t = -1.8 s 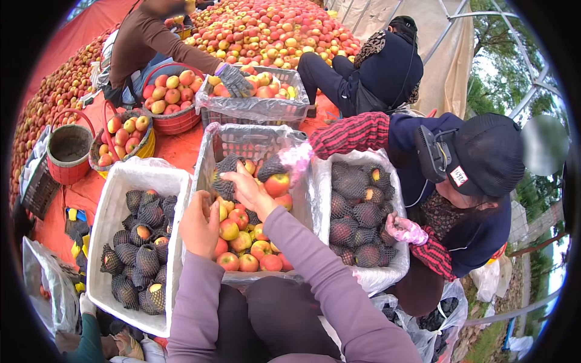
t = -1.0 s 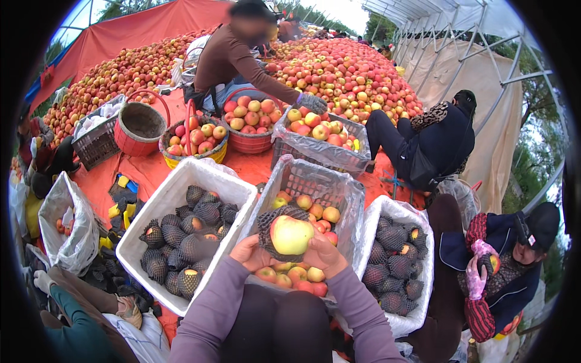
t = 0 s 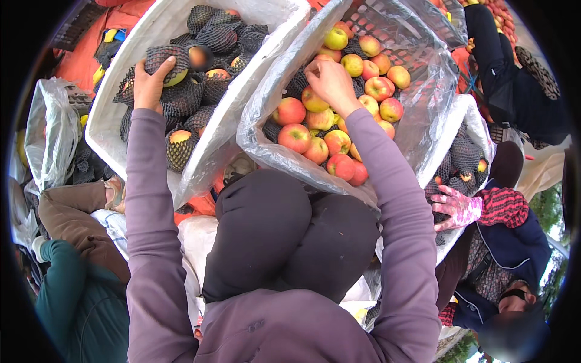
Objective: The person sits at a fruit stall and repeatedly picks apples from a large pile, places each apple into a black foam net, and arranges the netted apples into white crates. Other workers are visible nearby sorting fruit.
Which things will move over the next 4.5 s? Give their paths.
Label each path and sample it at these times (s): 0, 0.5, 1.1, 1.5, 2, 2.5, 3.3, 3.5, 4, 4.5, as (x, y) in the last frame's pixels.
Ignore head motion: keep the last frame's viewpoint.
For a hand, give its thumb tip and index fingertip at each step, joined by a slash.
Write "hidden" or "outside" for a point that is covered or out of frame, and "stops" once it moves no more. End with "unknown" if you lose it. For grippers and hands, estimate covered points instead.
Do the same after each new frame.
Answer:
yellow-green apple: (168, 64) (178, 33) stops
black foam net: (167, 63) (180, 33) stops
red-yellow apple: hidden hidden hidden hidden hidden (344, 90) (425, 203) (404, 188) (344, 128) (242, 64)
black foam net: (300, 82) (365, 57) (444, 127) (414, 102) (377, 72) (361, 85) (404, 169) (381, 157) (343, 107) (242, 64)
left hand: (171, 58)/(157, 55) (324, 58)/(316, 35) (408, 101)/(400, 76) (390, 97)/(397, 84) (378, 72)/(373, 68) (361, 66)/(357, 69) (373, 149)/(413, 139) (369, 148)/(373, 123) (318, 85)/(337, 66) (250, 64)/(219, 35)
right hand: (308, 74)/(312, 72) (370, 80)/(387, 62) (461, 120)/(470, 112) (384, 127)/(374, 113) (347, 84)/(362, 68) (332, 94)/(350, 79) (468, 242)/(422, 129) (457, 218)/(406, 114) (329, 150)/(370, 105) (291, 101)/(320, 46)

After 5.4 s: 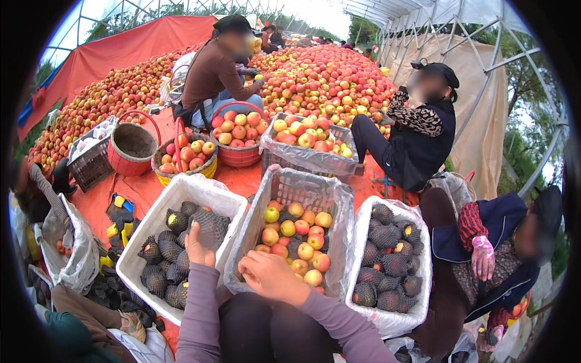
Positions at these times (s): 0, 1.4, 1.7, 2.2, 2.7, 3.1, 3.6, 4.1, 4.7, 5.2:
left hand: (196, 224)/(200, 217) (339, 276)/(338, 273) (339, 277)/(339, 273) (339, 279)/(338, 274) (338, 277)/(339, 273) (337, 276)/(337, 272) (335, 274)/(335, 271) (320, 257)/(321, 255) (308, 257)/(309, 256) (308, 262)/(306, 261)
right hand: (247, 275)/(245, 270) (225, 332)/(229, 328) (227, 334)/(229, 329) (228, 334)/(228, 328) (230, 334)/(230, 327) (228, 332)/(228, 324) (229, 332)/(228, 325) (243, 319)/(250, 316) outside (411, 361)/(420, 360)

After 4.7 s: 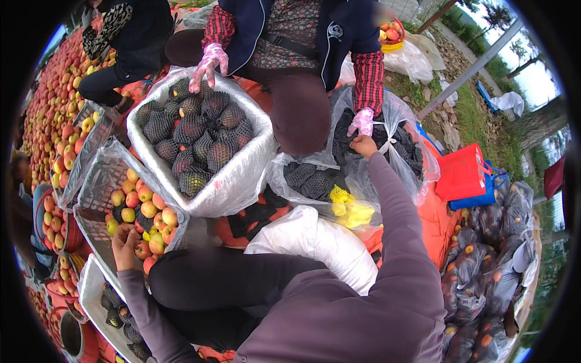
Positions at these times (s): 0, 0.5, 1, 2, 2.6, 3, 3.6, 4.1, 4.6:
bunch of black foam nets: hidden hidden hidden (361, 131) (367, 126) (114, 209) (135, 222) stops
small bunch of black foam nets: hidden hidden hidden hidden hidden hidden (304, 138) (324, 188) (324, 188)
bunch of black foam nets: hidden hidden hidden hidden hidden hidden hidden (359, 120) (347, 110)
left hand: (131, 228)/(132, 227) (139, 228)/(139, 229) (138, 228)/(138, 229) (137, 216)/(137, 218) (97, 240)/(98, 236) (84, 295)/(81, 289) (90, 285)/(88, 275) (96, 265)/(96, 260) (103, 262)/(104, 260)
right hand: (348, 145)/(352, 142) (334, 148)/(340, 139) (332, 138)/(339, 132) (347, 125)/(346, 119) (342, 91)/(332, 67) (107, 230)/(84, 232) (292, 147)/(288, 147) (345, 150)/(354, 122) (330, 132)/(347, 115)

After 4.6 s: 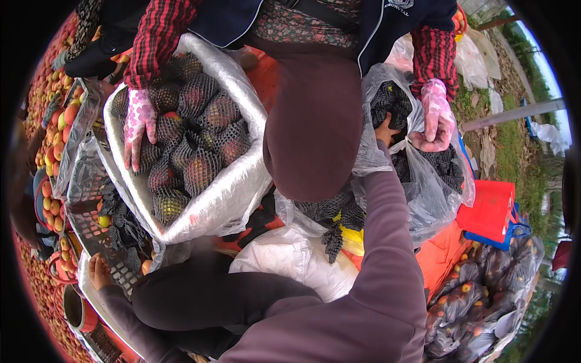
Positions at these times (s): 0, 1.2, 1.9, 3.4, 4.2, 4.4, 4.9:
bunch of black foam nets: (390, 107) (495, 167) (107, 246) stops
red apple: hidden hidden hidden hidden hidden (138, 258) (90, 279)
black foam net: hidden hidden hidden (89, 278) (116, 251) (122, 245) (78, 267)
left hand: (96, 257)/(97, 254) (94, 268)/(94, 262) (97, 292)/(96, 288) (96, 290)/(86, 289) (95, 290)/(87, 289) (98, 290)/(92, 290) (86, 293)/(87, 275)
right hand: (363, 129)/(389, 113) (516, 182)/(514, 140) (105, 208)/(93, 208) (102, 279)/(101, 276) (163, 262)/(159, 260) (147, 258)/(137, 251) (101, 295)/(84, 270)

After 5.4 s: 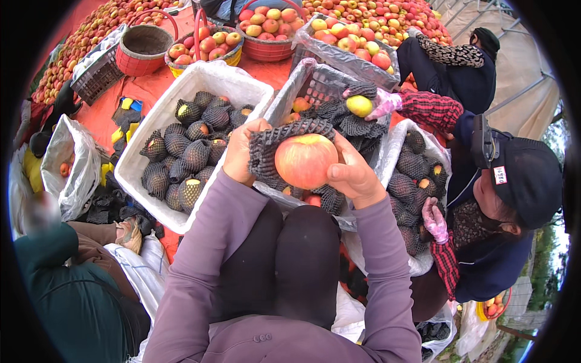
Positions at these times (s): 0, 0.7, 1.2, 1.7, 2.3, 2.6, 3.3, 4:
red apple: (306, 161) (173, 155) (187, 114) stops
black foam net: (277, 145) (173, 155) (187, 114) stops
yellow-red apple: hidden (273, 166) hidden hidden hidden (280, 154) (300, 183) (206, 123)
black foam net: hidden (300, 185) (320, 139) (312, 133) (299, 134) (294, 134) (271, 171) (206, 123)
left hand: (277, 136)/(267, 142) (180, 150)/(160, 140) (327, 131)/(323, 123) (296, 150)/(308, 125) (290, 138)/(284, 117) (277, 134)/(265, 121) (265, 158)/(264, 159) (197, 118)/(193, 119)
right hand: (327, 168)/(304, 127) (302, 177)/(302, 171) (321, 141)/(323, 133) (316, 149)/(316, 158) (275, 169)/(275, 162) (279, 167)/(285, 143) (337, 179)/(289, 147) (302, 178)/(300, 171)

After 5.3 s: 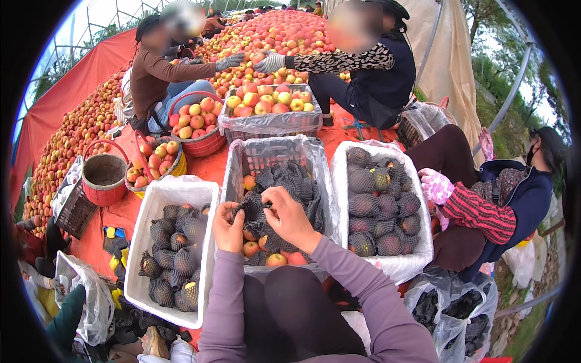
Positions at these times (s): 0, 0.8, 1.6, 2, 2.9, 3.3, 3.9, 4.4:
red-orange apple: (276, 260) hidden (252, 213) (257, 207) (224, 216) (210, 229) (191, 246) (191, 246)
black foam net: (251, 209) hidden (264, 198) (255, 193) (223, 216) (209, 229) (191, 246) (191, 246)
black foam net: hidden hidden hidden hidden hidden (284, 216) (262, 199) (250, 203)
left hand: (242, 211)/(239, 205) (255, 215)/(249, 205) (254, 212)/(245, 199) (223, 207)/(240, 210) (204, 215)/(213, 206) (186, 221)/(197, 221) (255, 195)/(254, 191) (249, 196)/(246, 189)
right hand: (265, 213)/(263, 205) (263, 255)/(255, 248) (256, 230)/(260, 208) (259, 220)/(255, 196) (240, 234)/(225, 203) (289, 219)/(288, 218) (268, 198)/(259, 182) (259, 200)/(259, 198)

